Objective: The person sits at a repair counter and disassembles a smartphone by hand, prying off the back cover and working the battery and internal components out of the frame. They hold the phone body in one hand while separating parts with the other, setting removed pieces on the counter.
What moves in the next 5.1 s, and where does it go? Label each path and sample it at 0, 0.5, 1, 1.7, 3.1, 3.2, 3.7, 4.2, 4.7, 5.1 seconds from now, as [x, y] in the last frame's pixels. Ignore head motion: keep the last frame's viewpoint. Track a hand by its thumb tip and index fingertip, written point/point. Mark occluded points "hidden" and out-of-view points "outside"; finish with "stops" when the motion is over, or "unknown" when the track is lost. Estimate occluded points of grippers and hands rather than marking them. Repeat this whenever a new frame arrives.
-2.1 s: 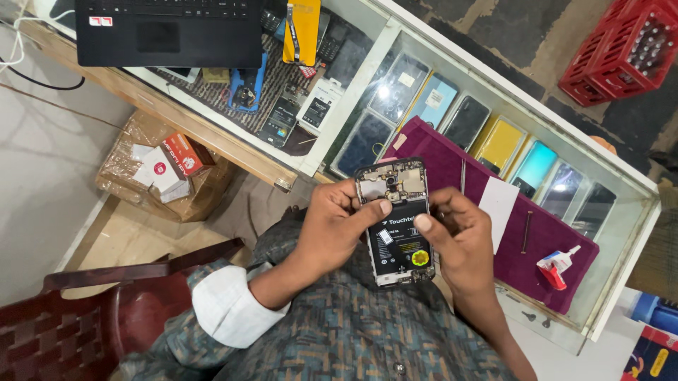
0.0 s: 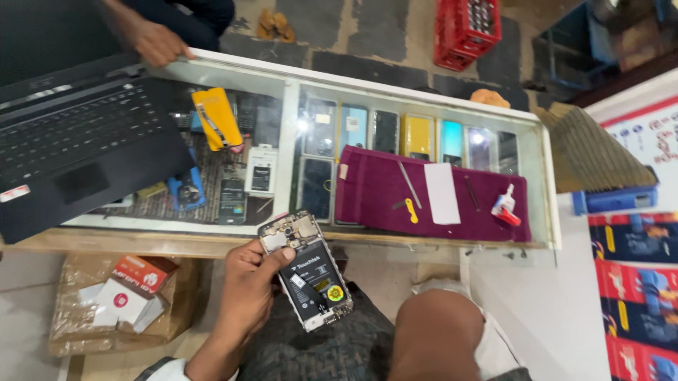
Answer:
opened smartphone with exposed battery: [305, 271] [311, 269] [348, 262] [422, 255] [377, 259] [377, 258] [387, 249] [388, 235] [375, 252] [352, 255]
left hand: [291, 250]/[299, 244] [297, 250]/[304, 236] [330, 244]/[331, 224] [406, 242]/[410, 235] [373, 236]/[380, 231] [373, 235]/[379, 229] [381, 225]/[388, 216] [374, 210]/[382, 217] [356, 227]/[359, 229] [335, 233]/[338, 232]

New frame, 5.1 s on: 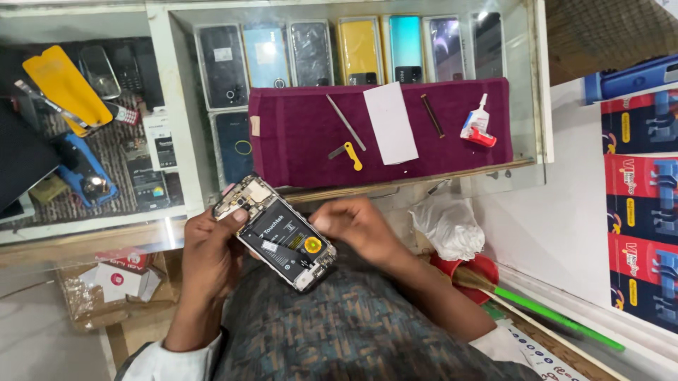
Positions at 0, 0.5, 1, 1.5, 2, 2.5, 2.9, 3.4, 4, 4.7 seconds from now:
opened smartphone with exposed battery: [273, 232] [268, 217] [289, 203] [278, 212] [275, 232] [278, 241] [278, 241] [280, 239] [290, 232] [295, 228]
thin black flex cable: [432, 116] [432, 109] [411, 138] [346, 207] [320, 239] [314, 246] [300, 249] [299, 240] [305, 232] [305, 232]
left hand: [243, 211]/[253, 206] [229, 200]/[237, 188] [245, 191]/[261, 186] [240, 201]/[259, 193] [240, 217]/[258, 207] [246, 228]/[262, 219] [250, 231]/[268, 225] [251, 233]/[270, 220] [256, 219]/[278, 216] [263, 208]/[285, 215]
right hand: [323, 217]/[316, 222] [426, 106]/[438, 103] [404, 141]/[417, 140] [363, 198]/[363, 195] [311, 227]/[314, 209] [301, 231]/[303, 213] [292, 233]/[294, 218] [292, 229]/[295, 211] [299, 225]/[303, 202] [307, 214]/[306, 198]

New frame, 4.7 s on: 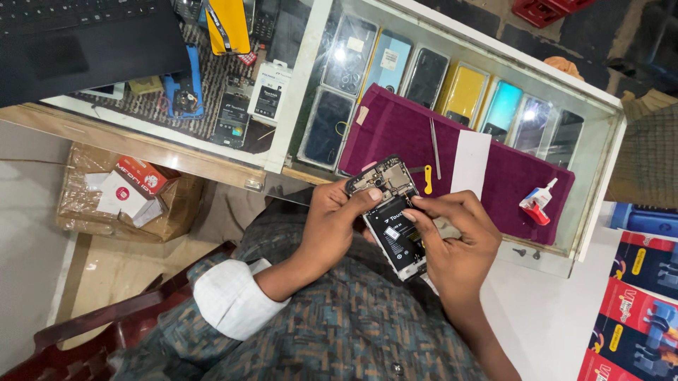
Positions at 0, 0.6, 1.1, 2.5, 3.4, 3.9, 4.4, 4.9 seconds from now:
opened smartphone with exposed battery: [395, 218] [396, 214] [395, 213] [390, 233] [402, 268] [418, 288] [421, 285] [422, 282]
left hand: [375, 189]/[386, 204] [375, 181]/[386, 197] [375, 180]/[386, 194] [397, 219]/[399, 205] [415, 272]/[412, 245] [422, 292]/[429, 255] [424, 291]/[432, 252] [423, 287]/[431, 249]
right hand: [412, 211]/[420, 197] [425, 221]/[428, 197] [420, 221]/[430, 199] [419, 246]/[433, 228] [437, 283]/[446, 250] [436, 271]/[443, 250] [437, 268]/[445, 253] [440, 265]/[446, 252]

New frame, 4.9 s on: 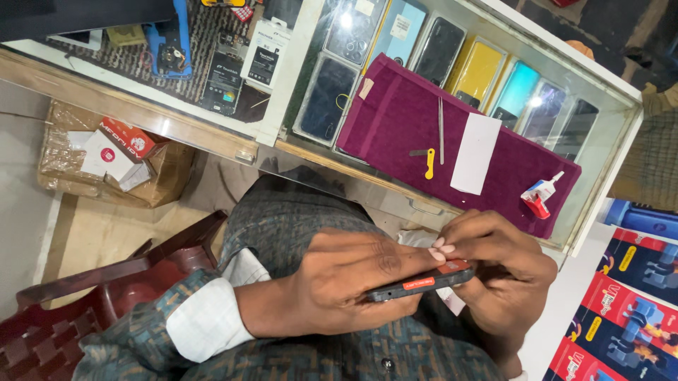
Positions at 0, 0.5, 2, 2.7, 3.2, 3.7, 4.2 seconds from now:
opened smartphone with exposed battery: [418, 283] [417, 285] [422, 285] [415, 279] [389, 240] [362, 179] [361, 155]
thin black flex cable: hidden hidden hidden hidden [414, 259] [383, 175] [378, 148]
left hand: [420, 288]/[434, 251] [419, 289]/[432, 253] [420, 292]/[433, 257] [425, 288]/[427, 258] [408, 239]/[400, 218] [355, 150]/[352, 140] [338, 128]/[331, 114]
right hand: [439, 264]/[447, 250] [437, 269]/[446, 255] [442, 271]/[447, 253] [436, 265]/[445, 248] [418, 233]/[424, 223] [394, 208]/[396, 175] [391, 178]/[407, 137]

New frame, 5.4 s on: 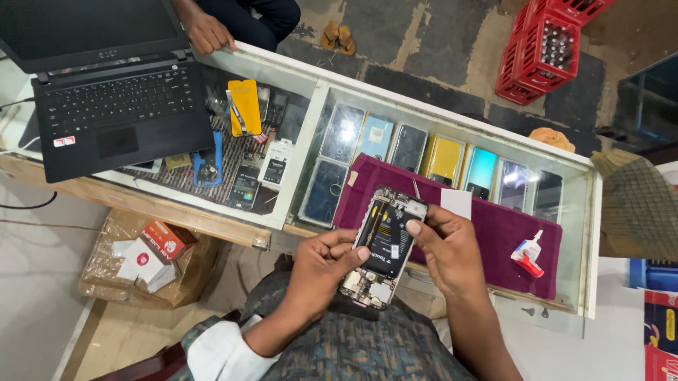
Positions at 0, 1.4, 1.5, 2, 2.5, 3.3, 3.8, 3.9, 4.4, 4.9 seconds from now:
opened smartphone with exposed battery: [382, 248] [386, 305] [384, 306] [387, 307] [384, 308] [387, 310] [409, 316] [409, 322] [397, 335] [389, 342]
left hand: [366, 254]/[371, 239] [380, 279]/[389, 271] [381, 280]/[390, 273] [385, 284]/[394, 272] [384, 281]/[383, 286] [382, 284]/[379, 291] [394, 319]/[396, 303] [395, 326]/[396, 311] [390, 342]/[389, 322] [367, 349]/[370, 328]
right hand: [413, 225]/[409, 214] [405, 271]/[400, 249] [403, 272]/[398, 251] [402, 271]/[402, 253] [395, 273]/[398, 258] [395, 278]/[399, 265] [413, 309]/[417, 295] [412, 313]/[418, 299] [409, 324]/[410, 302] [388, 329]/[396, 310]

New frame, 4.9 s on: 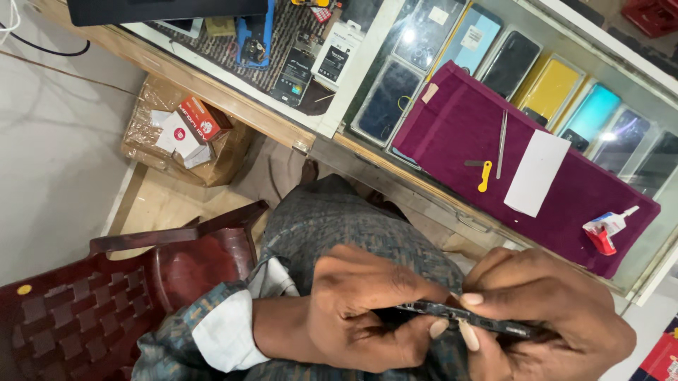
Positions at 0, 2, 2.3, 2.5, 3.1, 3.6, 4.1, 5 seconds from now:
opened smartphone with exposed battery: [464, 319] [403, 200] [389, 195] [404, 203] [436, 228] [477, 243] [525, 287] [465, 232]
thin black flex cable: hidden [385, 189] [371, 182] [386, 188] [421, 215] [462, 228] [510, 272] [453, 218]
left hand: [434, 317]/[444, 296] [399, 143]/[405, 156] [393, 141]/[400, 152] [410, 151]/[406, 169] [450, 183]/[432, 201] [498, 199]/[498, 211] [555, 252]/[555, 261] [479, 179]/[489, 190]
right hand: [464, 301]/[480, 282] outside unknown

